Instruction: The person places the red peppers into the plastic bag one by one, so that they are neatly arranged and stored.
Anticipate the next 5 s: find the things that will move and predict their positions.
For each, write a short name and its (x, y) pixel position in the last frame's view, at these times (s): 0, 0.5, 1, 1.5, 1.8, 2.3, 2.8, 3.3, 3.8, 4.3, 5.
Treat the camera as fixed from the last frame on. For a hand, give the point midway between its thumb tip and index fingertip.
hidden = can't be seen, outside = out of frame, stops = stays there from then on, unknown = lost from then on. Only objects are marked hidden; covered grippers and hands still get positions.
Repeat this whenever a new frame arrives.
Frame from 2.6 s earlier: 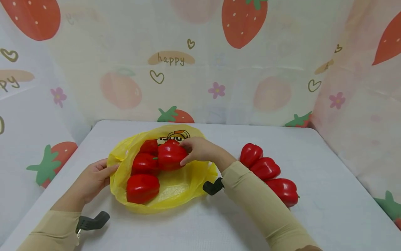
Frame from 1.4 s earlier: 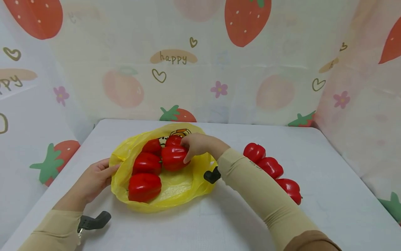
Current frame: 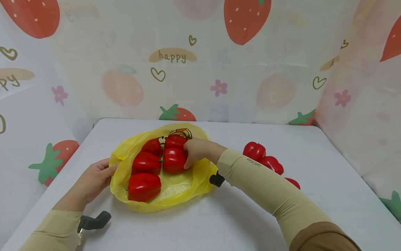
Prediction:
red bell pepper: (293, 183) (293, 183) (293, 183) (293, 183) (293, 183) (293, 183) (293, 183) (293, 183) (293, 183) (289, 197) (289, 197)
right hand: (183, 159) (183, 155) (184, 150) (198, 137) (211, 137) (236, 141) (258, 148) (278, 162) (285, 180) (283, 186) (282, 185)

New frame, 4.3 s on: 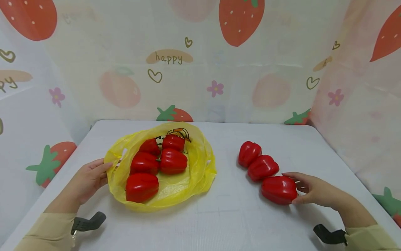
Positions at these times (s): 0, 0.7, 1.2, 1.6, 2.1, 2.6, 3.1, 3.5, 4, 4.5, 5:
red bell pepper: (279, 190) (279, 189) (280, 188) (280, 179) (262, 166) (244, 157) (219, 152) (200, 152) (182, 160) (177, 173) (176, 179)
right hand: (278, 183) (278, 183) (280, 183) (279, 176) (263, 163) (245, 156) (222, 150) (204, 150) (188, 157) (183, 169) (183, 174)

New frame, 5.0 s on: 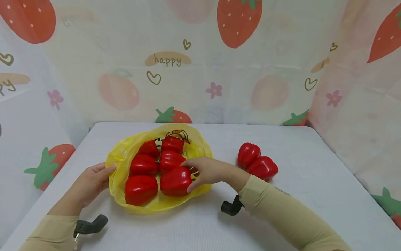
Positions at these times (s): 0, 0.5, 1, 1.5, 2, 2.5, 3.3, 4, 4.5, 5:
right hand: (182, 176) (180, 179) (180, 176) (182, 170) (187, 163) (205, 154) (245, 147) (259, 153) (259, 160) (258, 164)

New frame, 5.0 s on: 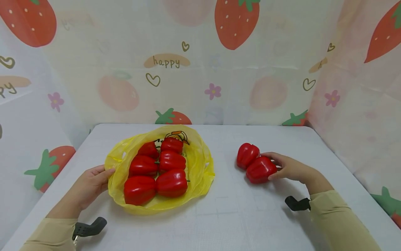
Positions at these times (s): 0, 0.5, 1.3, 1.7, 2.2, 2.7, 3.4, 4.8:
red bell pepper: (261, 169) (262, 171) (258, 162) (247, 154) (229, 147) (204, 145) (176, 144) (155, 146)
right hand: (257, 164) (257, 166) (254, 158) (246, 150) (228, 144) (205, 142) (179, 140) (161, 139)

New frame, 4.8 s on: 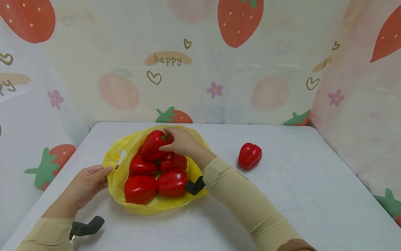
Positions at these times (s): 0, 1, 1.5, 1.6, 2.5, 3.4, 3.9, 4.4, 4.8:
right hand: (162, 139) (169, 134) (189, 129) (195, 128) (240, 134) (247, 146) (246, 150) (245, 153) (245, 149)

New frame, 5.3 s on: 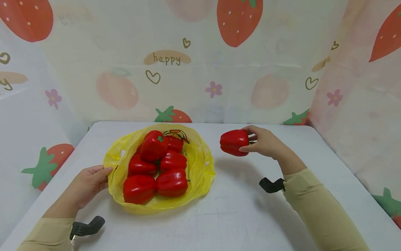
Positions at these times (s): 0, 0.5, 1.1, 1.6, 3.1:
red bell pepper: (235, 142) (223, 135) (198, 139) (175, 151) (160, 166)
right hand: (235, 140) (223, 132) (197, 137) (178, 147) (164, 157)

